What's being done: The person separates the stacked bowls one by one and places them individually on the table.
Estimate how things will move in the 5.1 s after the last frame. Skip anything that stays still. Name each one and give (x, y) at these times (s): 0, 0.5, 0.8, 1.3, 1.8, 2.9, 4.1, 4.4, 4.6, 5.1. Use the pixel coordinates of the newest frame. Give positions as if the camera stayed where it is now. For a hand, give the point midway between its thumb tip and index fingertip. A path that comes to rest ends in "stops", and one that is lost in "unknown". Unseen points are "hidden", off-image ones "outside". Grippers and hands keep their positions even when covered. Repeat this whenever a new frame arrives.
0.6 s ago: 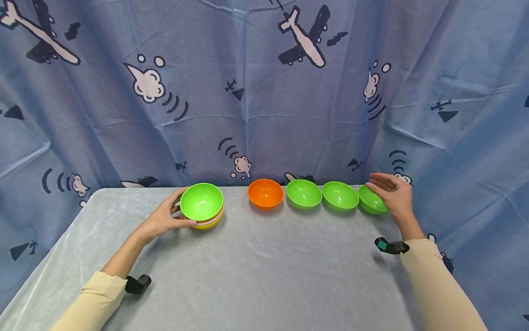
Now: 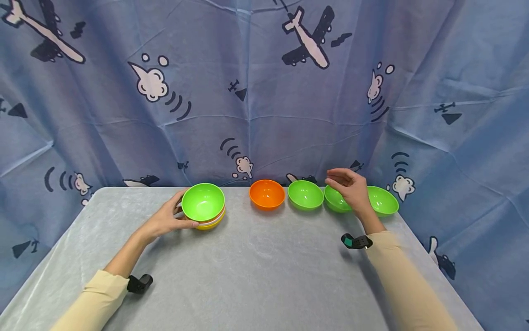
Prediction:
green plastic bowl: (203, 202) (203, 202) (203, 202) (203, 202) (203, 202) (203, 204) (239, 188) (259, 192) (272, 193) (301, 200)
right hand: (337, 177) (304, 178) (282, 179) (254, 182) (229, 194) (218, 201) (254, 187) (273, 191) (286, 192) (315, 200)

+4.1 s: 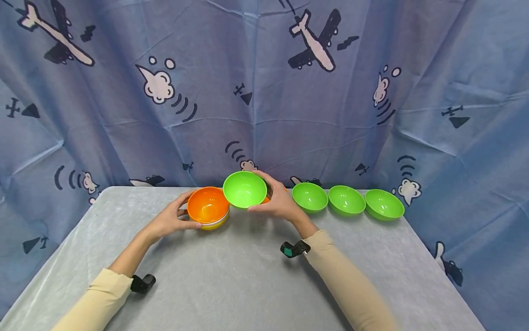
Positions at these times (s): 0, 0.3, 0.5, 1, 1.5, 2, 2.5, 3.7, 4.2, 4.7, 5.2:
green plastic bowl: (245, 189) (264, 193) (278, 195) (306, 202) (335, 212) (372, 227) (394, 236) stops
right hand: (259, 189) (278, 193) (291, 194) (320, 202) (348, 212) (386, 225) (406, 233) (413, 234) (414, 215) (374, 200) (332, 193)

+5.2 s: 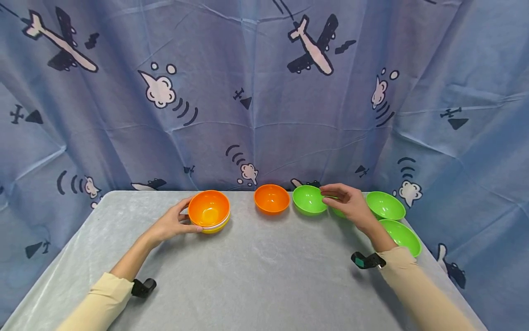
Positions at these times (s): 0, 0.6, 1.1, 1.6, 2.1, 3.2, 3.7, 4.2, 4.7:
orange plastic bowl: (209, 210) (209, 210) (209, 210) (209, 210) (209, 210) (209, 209) (209, 210) (210, 205) (221, 193)
right hand: (332, 195) (300, 196) (279, 199) (254, 204) (236, 204) (222, 206) (222, 206) (224, 202) (235, 192)

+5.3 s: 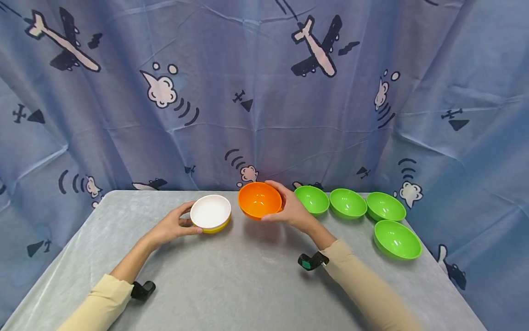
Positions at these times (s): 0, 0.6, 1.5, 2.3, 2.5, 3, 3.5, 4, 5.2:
orange plastic bowl: (260, 200) (303, 215) (343, 232) (350, 237) (349, 237) stops
right hand: (272, 199) (316, 214) (355, 232) (361, 237) (360, 236) (359, 234) (359, 232) (364, 216) (267, 197)

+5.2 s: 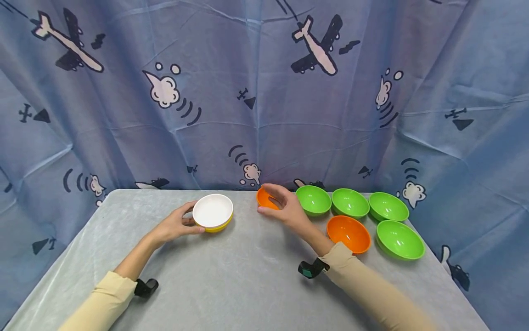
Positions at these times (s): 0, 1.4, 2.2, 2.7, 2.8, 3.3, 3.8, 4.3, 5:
white plastic bowl: (212, 211) (212, 211) (212, 209) (219, 200) (222, 200) (246, 204) (268, 215) (284, 227) (292, 232)
right hand: (270, 198) (227, 209) (228, 207) (236, 198) (239, 198) (261, 202) (283, 215) (301, 225) (307, 232)

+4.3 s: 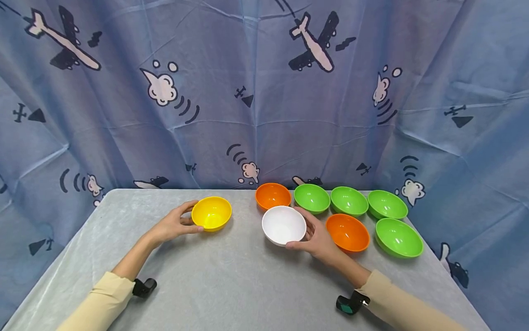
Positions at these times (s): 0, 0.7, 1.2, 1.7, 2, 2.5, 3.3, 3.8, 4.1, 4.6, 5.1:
white plastic bowl: (283, 226) (291, 231) (292, 231) stops
right hand: (300, 224) (306, 231) (307, 230) (307, 228) (307, 228) (305, 222) (293, 211) (297, 212) (302, 218) (304, 226) (307, 228)

